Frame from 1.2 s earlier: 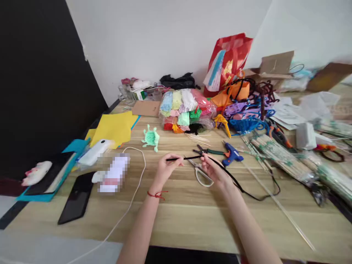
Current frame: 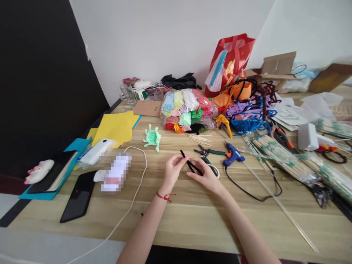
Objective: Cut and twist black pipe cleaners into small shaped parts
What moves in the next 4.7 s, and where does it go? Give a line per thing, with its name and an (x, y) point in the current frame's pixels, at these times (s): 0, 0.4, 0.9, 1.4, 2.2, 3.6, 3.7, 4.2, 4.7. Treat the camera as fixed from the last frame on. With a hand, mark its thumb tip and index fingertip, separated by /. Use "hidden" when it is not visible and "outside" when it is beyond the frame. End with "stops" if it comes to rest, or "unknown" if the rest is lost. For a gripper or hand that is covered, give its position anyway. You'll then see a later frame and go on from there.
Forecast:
black pipe cleaner: (191, 166) (191, 166) (194, 172) (194, 178) (198, 187) (198, 189) (197, 188) (200, 187) (202, 186)
left hand: (188, 159)/(186, 158) (180, 155)/(177, 152) (185, 158)/(184, 154) (186, 159)/(186, 155) (190, 163)/(190, 159) (192, 163)/(190, 158) (192, 163)/(191, 160) (191, 163)/(191, 162) (192, 163)/(194, 158)
right hand: (189, 174)/(188, 160) (190, 170)/(187, 166) (192, 166)/(186, 167) (193, 165)/(188, 165) (193, 164)/(187, 168) (191, 167)/(188, 174) (191, 167)/(188, 174) (192, 165)/(191, 175) (194, 163)/(192, 170)

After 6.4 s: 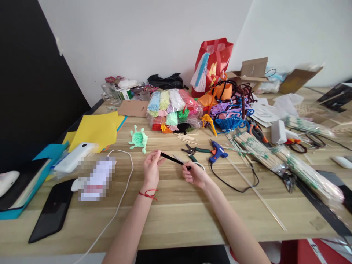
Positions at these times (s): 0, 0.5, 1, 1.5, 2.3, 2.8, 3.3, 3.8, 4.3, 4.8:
black pipe cleaner: (174, 159) (172, 158) (170, 159) (171, 158) (169, 157) (167, 158) (165, 159) (152, 155) (165, 162) (163, 163)
left hand: (160, 153)/(159, 153) (158, 153)/(158, 153) (155, 152)/(155, 151) (155, 152)/(154, 152) (153, 152)/(152, 151) (152, 150)/(152, 150) (150, 151)/(150, 149) (133, 148)/(135, 148) (152, 152)/(151, 151) (151, 151)/(151, 151)
right hand: (184, 165)/(187, 169) (185, 165)/(189, 168) (184, 166)/(187, 169) (184, 163)/(189, 169) (184, 163)/(181, 168) (182, 166)/(179, 171) (180, 170)/(176, 173) (180, 167)/(174, 168) (177, 170)/(172, 176) (175, 176)/(172, 179)

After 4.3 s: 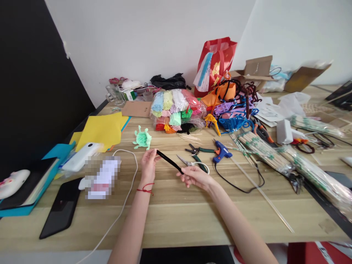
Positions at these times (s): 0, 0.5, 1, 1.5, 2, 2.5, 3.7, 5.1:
black pipe cleaner: (170, 161) (168, 162) (167, 163) (178, 165) (187, 161) (187, 161) (173, 184) (162, 160)
left hand: (157, 151)/(156, 151) (155, 151)/(155, 151) (154, 151)/(154, 151) (177, 162)/(177, 161) (177, 161)/(181, 160) (178, 161)/(182, 161) (185, 170)/(188, 168) (164, 151)/(168, 152)
right hand: (181, 170)/(177, 175) (180, 176)/(176, 179) (179, 176)/(176, 181) (182, 170)/(178, 172) (189, 159)/(186, 163) (188, 163)/(187, 161) (183, 168)/(179, 166) (210, 166)/(181, 171)

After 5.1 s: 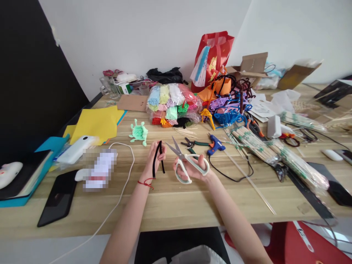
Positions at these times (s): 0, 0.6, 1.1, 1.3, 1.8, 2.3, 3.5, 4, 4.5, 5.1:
black pipe cleaner: (158, 152) (163, 166) (169, 165) (168, 164) (167, 149) (171, 150) (175, 151) (189, 144) (186, 148) (188, 150)
white-handled scissors: (183, 159) (180, 161) (178, 159) (178, 159) (176, 156) (180, 156) (183, 154) (181, 156) (179, 161) (179, 162)
left hand: (159, 144)/(164, 145) (168, 150)/(172, 152) (173, 156)/(175, 153) (171, 154)/(176, 148) (170, 152)/(173, 146) (174, 154)/(177, 148) (174, 155)/(177, 157) (172, 154)/(173, 146) (173, 156)/(175, 152) (174, 158)/(175, 157)
right hand: (203, 157)/(176, 162) (197, 160)/(174, 168) (194, 163)/(171, 165) (193, 164)/(170, 164) (188, 157)/(174, 164) (194, 154)/(176, 169) (194, 155)/(179, 170) (177, 167)/(183, 155) (174, 175)/(176, 156) (174, 178)/(175, 155)

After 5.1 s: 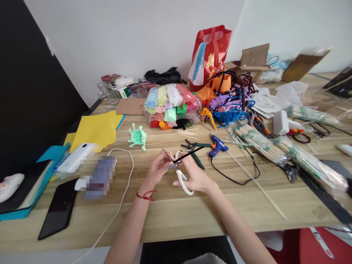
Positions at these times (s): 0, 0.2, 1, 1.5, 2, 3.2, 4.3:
black pipe cleaner: (187, 154) (187, 154) (187, 158) (189, 156) (177, 174) (179, 176) (169, 161)
white-handled scissors: (178, 167) (178, 167) (175, 170) (178, 165) (179, 159) (178, 160) (185, 156)
left hand: (173, 163)/(174, 162) (172, 164)/(174, 162) (171, 166)/(174, 165) (175, 163)/(175, 159) (173, 159)/(178, 153) (175, 158)/(182, 157) (162, 151)/(162, 150)
right hand: (174, 185)/(174, 160) (173, 185)/(174, 161) (172, 186)/(172, 169) (173, 177)/(177, 163) (177, 169)/(176, 170) (178, 166)/(175, 176) (184, 160)/(176, 165)

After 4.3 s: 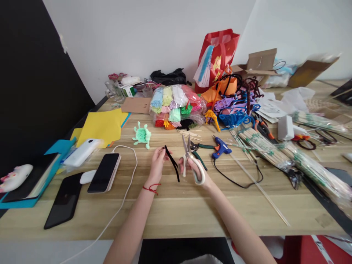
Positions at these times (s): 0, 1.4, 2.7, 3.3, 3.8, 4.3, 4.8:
black pipe cleaner: (172, 160) (183, 155) (183, 150) (174, 148) (186, 155) (188, 157) (187, 160)
left hand: (166, 150)/(166, 149) (173, 154)/(170, 155) (165, 151)/(166, 147) (165, 150)/(165, 148) (185, 166)/(185, 164) (188, 179)/(183, 147) (189, 180)/(180, 145)
right hand: (188, 160)/(180, 164) (184, 158)/(184, 156) (184, 165)/(182, 148) (182, 165)/(179, 153) (189, 156)/(188, 153) (188, 158)/(188, 155) (185, 160)/(185, 158)

